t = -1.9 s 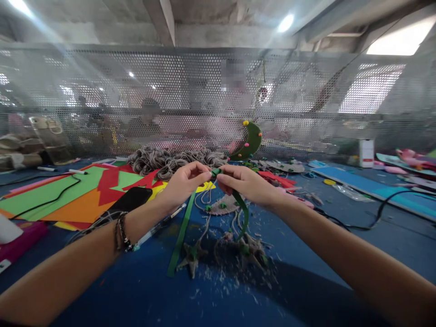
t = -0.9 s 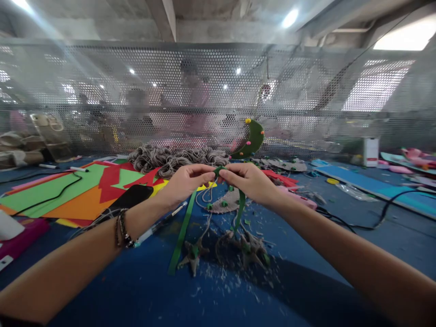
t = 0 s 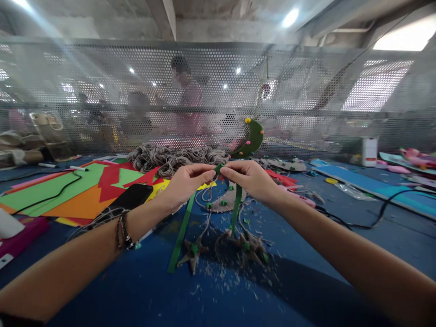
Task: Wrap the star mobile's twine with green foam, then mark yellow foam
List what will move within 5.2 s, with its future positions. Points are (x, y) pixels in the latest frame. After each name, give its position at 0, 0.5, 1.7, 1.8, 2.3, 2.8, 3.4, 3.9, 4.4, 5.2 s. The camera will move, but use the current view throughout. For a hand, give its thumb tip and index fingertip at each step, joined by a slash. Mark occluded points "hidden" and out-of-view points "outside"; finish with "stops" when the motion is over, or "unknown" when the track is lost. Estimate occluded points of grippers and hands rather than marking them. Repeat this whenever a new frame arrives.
green foam strip: (221, 172) (221, 171) (218, 172) (218, 172) (217, 186) (220, 189) (228, 190) (231, 189) (239, 187) (234, 188)
left hand: (216, 174)/(219, 171) (216, 172)/(215, 177) (214, 168)/(214, 179) (214, 168)/(214, 177) (210, 164)/(211, 174) (211, 166)/(211, 177) (217, 185)/(220, 188) (219, 182)/(218, 187) (218, 181)/(219, 183) (221, 179)/(224, 175)
right hand: (219, 170)/(223, 181) (218, 172)/(220, 181) (220, 170)/(222, 184) (221, 168)/(225, 183) (223, 169)/(216, 177) (223, 176)/(216, 174) (225, 178)/(217, 174) (225, 176)/(226, 178) (220, 175)/(226, 178) (222, 175)/(224, 174)

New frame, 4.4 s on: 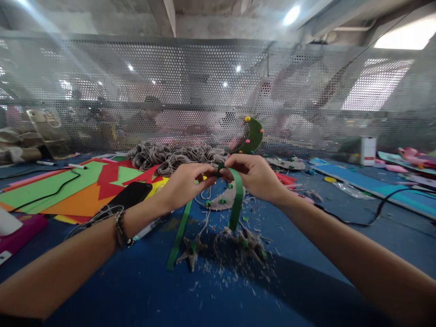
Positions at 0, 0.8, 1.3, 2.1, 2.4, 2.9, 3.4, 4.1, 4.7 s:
green foam strip: (238, 184) (233, 186) (235, 182) (236, 192) (241, 192) (239, 186) (239, 195) (231, 163) (251, 165)
left hand: (217, 179)/(218, 181) (220, 177)/(223, 172) (217, 173)/(218, 178) (217, 174)/(217, 185) (217, 175)/(215, 184) (213, 169)/(218, 172) (220, 175)/(223, 173) (218, 173)/(225, 174) (215, 172)/(219, 182)

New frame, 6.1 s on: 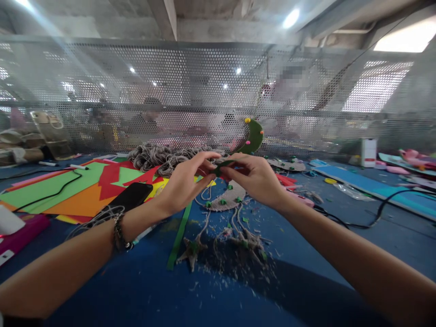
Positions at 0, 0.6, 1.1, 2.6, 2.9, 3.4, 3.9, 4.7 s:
green foam strip: (224, 164) (232, 166) (229, 162) (229, 164) (218, 168) (217, 171) (221, 165) (216, 170)
left hand: (214, 176)/(219, 158) (217, 173)/(222, 165) (215, 177)/(216, 159) (216, 172)/(220, 161) (211, 167)/(218, 165) (217, 177)/(221, 165) (215, 172)/(213, 169) (214, 174)/(217, 178)

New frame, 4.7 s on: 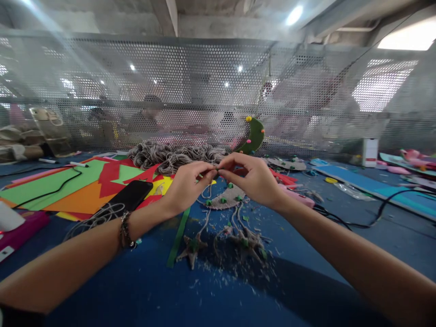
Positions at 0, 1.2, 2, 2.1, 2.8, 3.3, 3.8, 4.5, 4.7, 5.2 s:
green foam strip: (217, 168) (220, 208) (220, 225) (220, 223) (222, 225) (219, 223) (221, 230) (221, 233) (222, 237) (223, 241)
left hand: (215, 172)/(218, 176) (220, 211)/(215, 214) (225, 231)/(215, 225) (224, 227)/(215, 224) (224, 230)/(212, 228) (224, 229)/(213, 227) (228, 236)/(216, 233) (228, 241)/(215, 236) (230, 244)/(217, 238) (231, 248)/(217, 241)
right hand: (219, 171)/(219, 171) (225, 211)/(223, 203) (222, 222)/(221, 221) (222, 223)/(219, 220) (225, 222)/(231, 221) (225, 222)/(225, 223) (224, 227)/(225, 222) (229, 232)/(224, 236) (228, 236)/(228, 242) (231, 242)/(237, 254)

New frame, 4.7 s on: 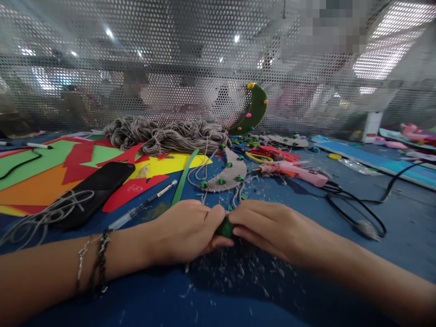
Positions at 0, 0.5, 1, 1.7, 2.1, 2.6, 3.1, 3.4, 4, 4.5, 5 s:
green foam strip: (225, 228) (227, 233) (226, 235) (224, 220) (225, 227) (225, 235) (232, 235) (232, 238) stops
left hand: (240, 240)/(218, 229) (241, 245)/(217, 232) (236, 246)/(218, 235) (227, 224)/(214, 227) (220, 230)/(214, 232) (222, 239)/(213, 237) (226, 246)/(214, 237) (227, 240)/(211, 241) (222, 238)/(208, 248) (218, 247)/(205, 253) (230, 241)/(216, 239)
right hand: (236, 228)/(234, 234) (239, 235)/(246, 248) (230, 241)/(249, 251) (237, 227)/(241, 236) (236, 228)/(243, 238) (237, 234)/(243, 244) (243, 245)/(249, 249) (243, 237)/(250, 247) (242, 242)/(245, 250) (238, 249)/(245, 258) (239, 243)/(249, 251)

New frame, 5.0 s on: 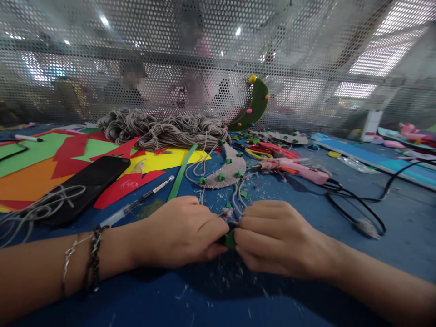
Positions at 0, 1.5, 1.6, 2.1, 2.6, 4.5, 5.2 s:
green foam strip: (230, 239) (226, 240) (224, 237) (229, 228) hidden (280, 248) (248, 231)
green foam strip: (177, 183) (177, 183) (177, 183) (177, 183) (172, 199) (136, 144) (136, 144)
pink hot glue gun: (294, 168) (294, 168) (294, 168) (294, 168) (294, 168) (293, 163) (278, 177)
left hand: (229, 242)/(214, 238) (230, 248)/(208, 238) (230, 243)/(210, 235) (221, 231)/(221, 225) (196, 169)/(193, 167) (275, 256)/(285, 251) (234, 234)/(243, 230)
right hand: (239, 243)/(249, 251) (238, 235)/(247, 247) (239, 235)/(248, 247) (246, 231)/(247, 235) (266, 197)/(261, 204) (322, 162)/(320, 168) (308, 185)/(298, 167)

